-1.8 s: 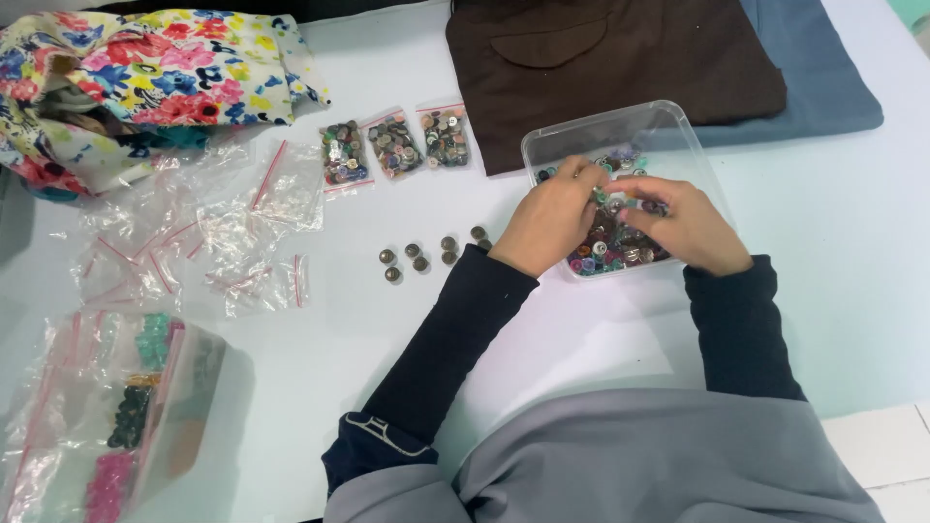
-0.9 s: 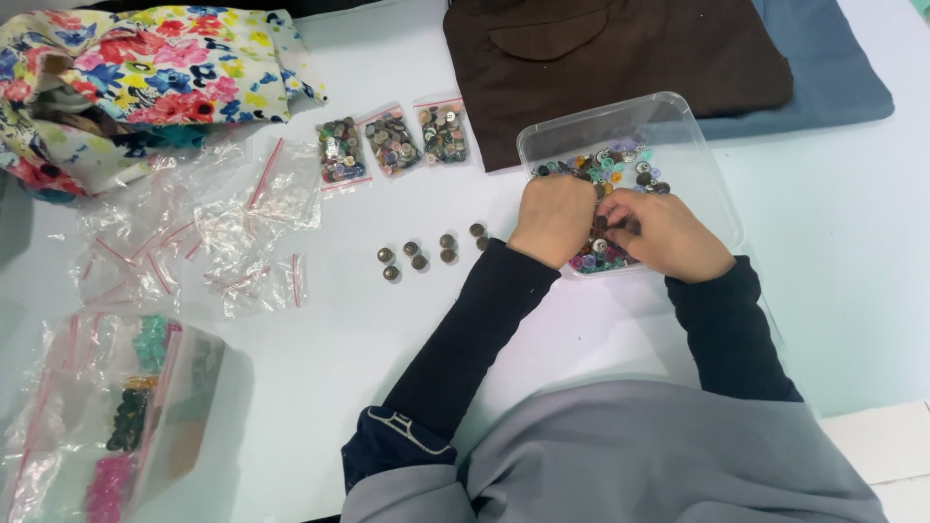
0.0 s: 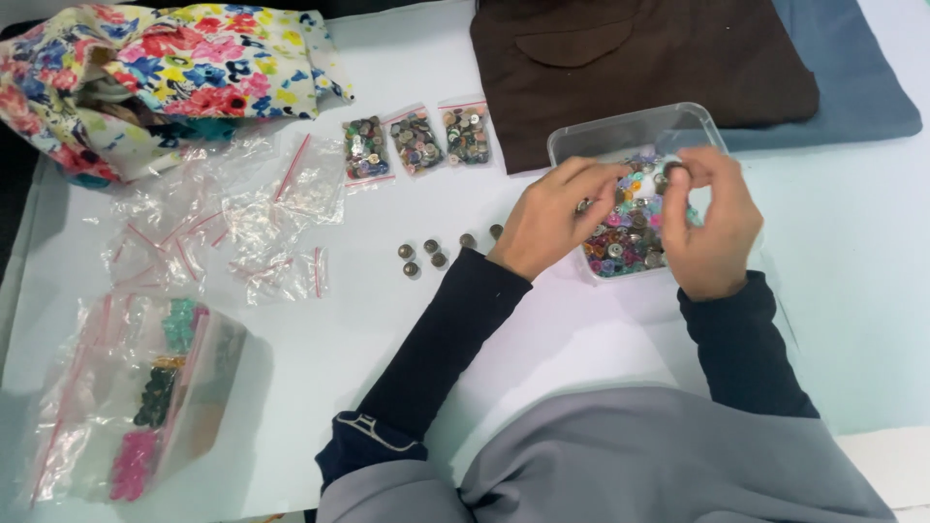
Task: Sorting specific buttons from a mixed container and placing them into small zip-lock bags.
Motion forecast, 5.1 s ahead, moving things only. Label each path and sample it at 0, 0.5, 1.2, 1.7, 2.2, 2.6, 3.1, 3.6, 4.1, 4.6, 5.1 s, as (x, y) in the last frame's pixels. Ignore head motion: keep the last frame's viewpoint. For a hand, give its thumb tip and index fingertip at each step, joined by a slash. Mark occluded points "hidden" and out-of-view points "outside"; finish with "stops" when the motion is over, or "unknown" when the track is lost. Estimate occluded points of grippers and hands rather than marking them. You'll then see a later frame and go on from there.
small clear zip-lock bag: (286, 276) (286, 276) (286, 276) (286, 276) (286, 276) (282, 259) (306, 260) (330, 260) (354, 303) (349, 294) (346, 288)
dark metal button: (584, 206) (369, 255) (368, 280) (355, 280) hidden hidden hidden hidden hidden hidden hidden
dark metal button: (674, 171) (484, 331) (372, 259) (365, 263) hidden hidden hidden hidden hidden hidden hidden
left hand: (612, 187)/(632, 166) (371, 263)/(366, 238) (371, 285)/(367, 273) (371, 276)/(368, 272) (299, 279)/(296, 267) (302, 296)/(296, 281) (303, 293)/(296, 284) (299, 252)/(301, 230) (368, 272)/(369, 270) (348, 281)/(372, 252) (301, 251)/(381, 248)
right hand: (684, 168)/(683, 155) (487, 335)/(484, 326) (370, 252)/(373, 250) (367, 259)/(369, 253) (326, 260)/(318, 244) (311, 277)/(296, 256) (319, 265)/(299, 235) (316, 258)/(297, 213) (355, 270)/(349, 248) (342, 263)/(339, 256) (331, 257)/(325, 254)

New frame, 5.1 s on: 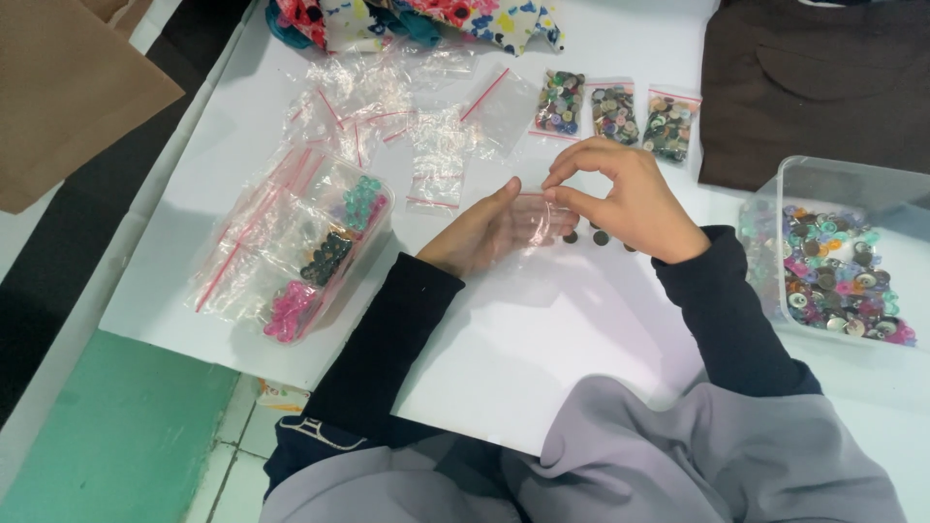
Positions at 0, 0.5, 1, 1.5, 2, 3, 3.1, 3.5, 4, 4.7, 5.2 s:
small clear zip-lock bag: (535, 227) (531, 235) (516, 219) (505, 203) (514, 220) (526, 229) (526, 230) (535, 223) (522, 212) (529, 221) (535, 225)
dark metal button: hidden hidden (537, 233) (540, 231) (584, 175) (539, 196) (536, 197) (543, 264) hidden hidden hidden
dark metal button: hidden hidden (542, 222) (541, 226) (587, 171) (541, 193) (542, 207) (546, 254) hidden hidden hidden
pair of dark metal buttons: (570, 231) (570, 231) (570, 231) (570, 231) (570, 231) (570, 231) (570, 231) (570, 231) (570, 231) (587, 168) (526, 242)
left hand: (516, 174)/(568, 202) (543, 190)/(566, 210) (528, 170)/(550, 186) (494, 151)/(500, 174) (522, 178)/(514, 175) (535, 196)/(532, 182) (530, 192)/(530, 178) (518, 172)/(561, 184) (502, 155)/(534, 171) (523, 173)/(546, 184) (530, 179)/(554, 194)
right hand: (547, 191)/(543, 186) (554, 199)/(546, 197) (547, 199)/(540, 190) (536, 236)/(525, 230) (584, 182)/(574, 170) (556, 204)/(551, 184) (556, 217)/(555, 193) (559, 189)/(554, 191) (585, 188)/(575, 160) (586, 170)/(576, 155) (595, 171)/(576, 152)

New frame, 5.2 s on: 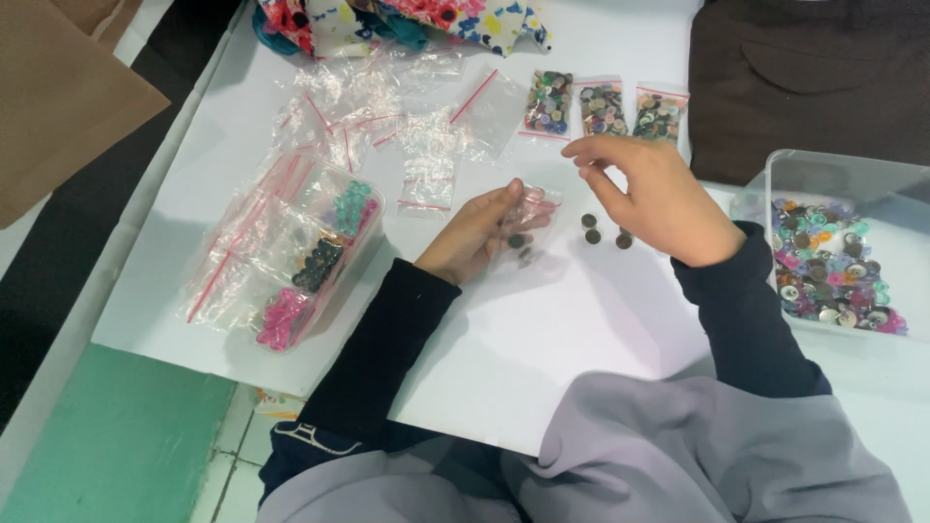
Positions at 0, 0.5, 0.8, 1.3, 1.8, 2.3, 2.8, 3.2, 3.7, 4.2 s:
small clear zip-lock bag: (526, 224) (518, 222) (532, 233) (530, 229) (552, 231) (618, 231) (611, 230) (602, 221) (600, 224) (581, 197)
pair of dark metal buttons: (590, 228) (581, 218) (572, 167) (514, 253) hidden hidden hidden hidden hidden hidden
pair of dark metal buttons: (623, 237) (623, 237) (623, 237) (623, 237) (628, 232) (701, 182) (608, 251) hidden hidden hidden
pair of dark metal buttons: (662, 235) (662, 235) (662, 235) (662, 235) (662, 235) (662, 235) (662, 235) (648, 213) (647, 186) (575, 218)
left hand: (520, 178)/(544, 193) (503, 163)/(531, 181) (533, 188)/(555, 201) (519, 178)/(546, 196) (539, 179)/(559, 197) (623, 184)/(642, 206) (613, 180)/(630, 202) (599, 169)/(616, 189) (602, 184)/(620, 198) (556, 145)/(596, 160)
right hand: (583, 169)/(564, 150) (587, 226)/(579, 218) (564, 182)/(564, 154) (562, 186)/(550, 187) (623, 240)/(610, 218) (682, 194)/(673, 179) (684, 197)/(670, 181) (664, 246)/(654, 236) (637, 198)/(643, 181) (632, 163)/(647, 149)

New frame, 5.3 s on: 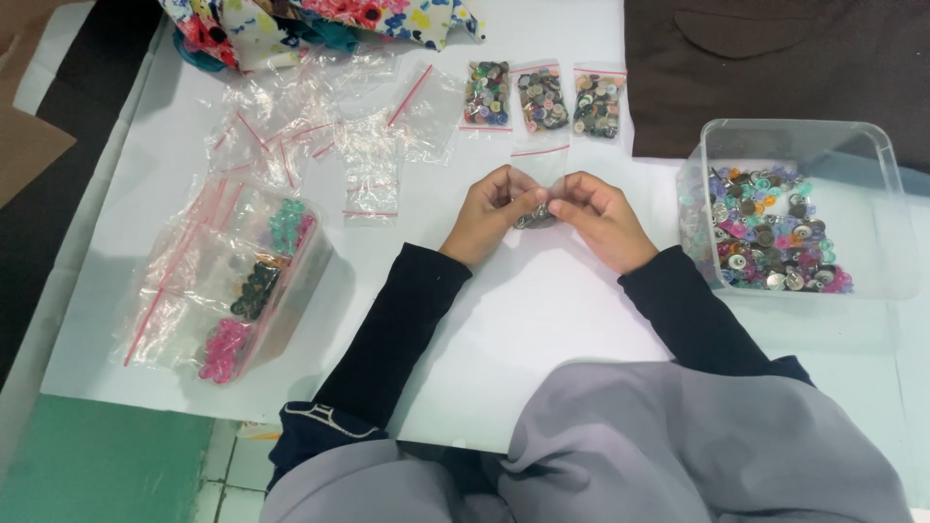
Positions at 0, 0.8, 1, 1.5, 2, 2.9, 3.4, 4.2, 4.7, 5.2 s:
small clear zip-lock bag: (538, 189) (553, 191) (554, 191) (562, 196) (556, 196) (564, 196) (569, 191) (577, 200) (565, 212) (543, 222)
left hand: (547, 195)/(544, 190) (558, 222)/(549, 192) (560, 225)/(554, 195) (561, 227)/(550, 188) (551, 214)/(546, 199) (549, 222)/(546, 193) (551, 229)/(546, 202) (546, 223)/(546, 195) (548, 215)/(547, 213) (539, 205)/(539, 212)
right hand: (549, 202)/(548, 194) (557, 204)/(559, 193) (558, 201)/(558, 192) (563, 200)/(565, 194) (560, 205)/(561, 194) (559, 201)/(561, 195) (565, 205)/(564, 195) (559, 203)/(558, 200) (554, 211)/(558, 200) (567, 209)/(565, 205)

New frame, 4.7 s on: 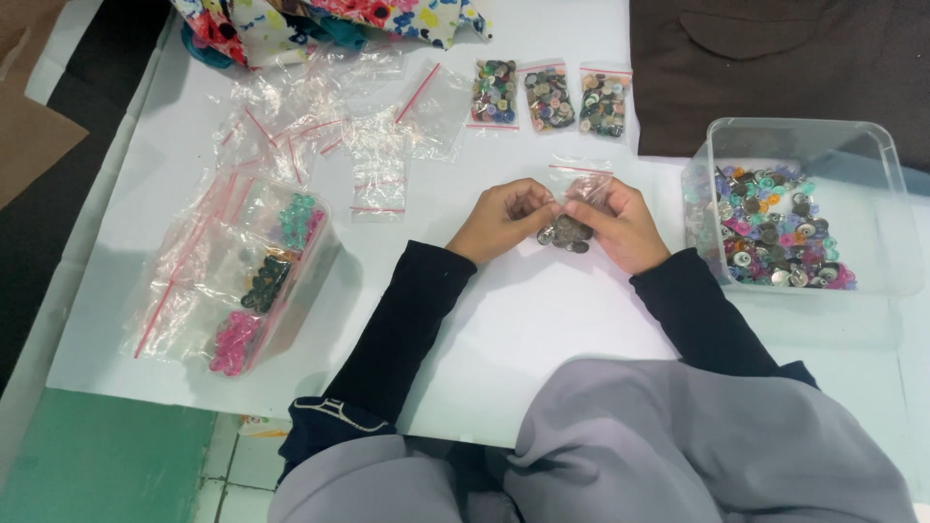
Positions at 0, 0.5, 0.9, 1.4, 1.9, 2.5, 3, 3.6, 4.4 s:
small clear zip-lock bag: (573, 209) (550, 218) (556, 232) (561, 235) (556, 237) (553, 246) (555, 233) (552, 232) (549, 248)
left hand: (556, 212)/(555, 210) (548, 202)/(547, 208) (544, 194)/(545, 205) (555, 196)/(549, 211) (556, 203)/(553, 213) (556, 207)/(552, 215) (549, 192)/(541, 207) (544, 188)/(542, 203) (555, 212)/(558, 215)
right hand: (562, 208)/(566, 197) (575, 207)/(573, 203) (579, 199)/(577, 203) (585, 193)/(588, 203) (566, 208)/(568, 214) (565, 207)/(562, 211) (576, 192)/(579, 205) (581, 190)/(585, 206) (564, 208)/(564, 212)

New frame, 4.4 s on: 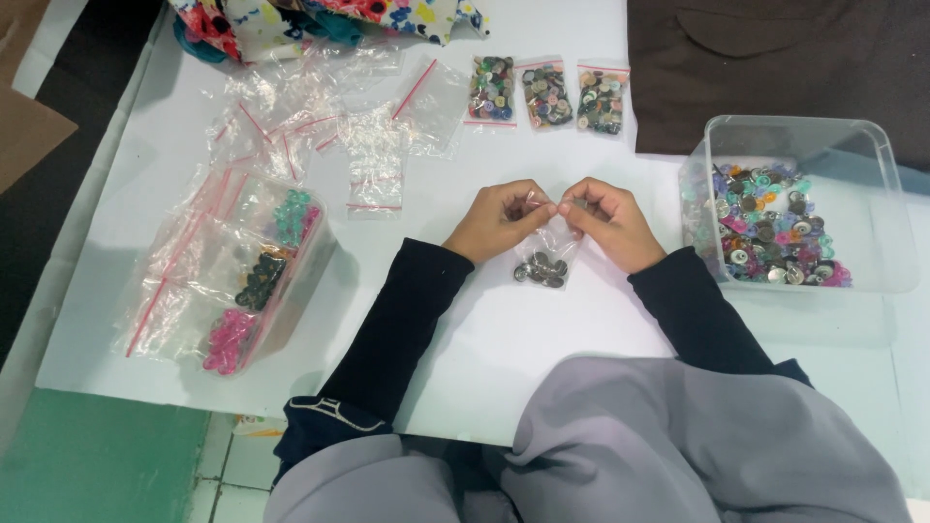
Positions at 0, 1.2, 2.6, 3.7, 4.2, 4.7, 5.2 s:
small clear zip-lock bag: (546, 245) (545, 219) (374, 181) (266, 225) (262, 199) stops
left hand: (553, 210)/(555, 212) (533, 176)/(540, 194) (327, 245)/(271, 205) (230, 290)/(206, 272) (279, 291)/(258, 267) (642, 248)/(655, 208) (745, 258)/(754, 161)
right hand: (562, 205)/(561, 209) (571, 194)/(570, 199) (359, 192)/(355, 189) (226, 238)/(208, 218) (308, 228)/(287, 191) (759, 216)/(750, 176) (751, 252)/(766, 159)

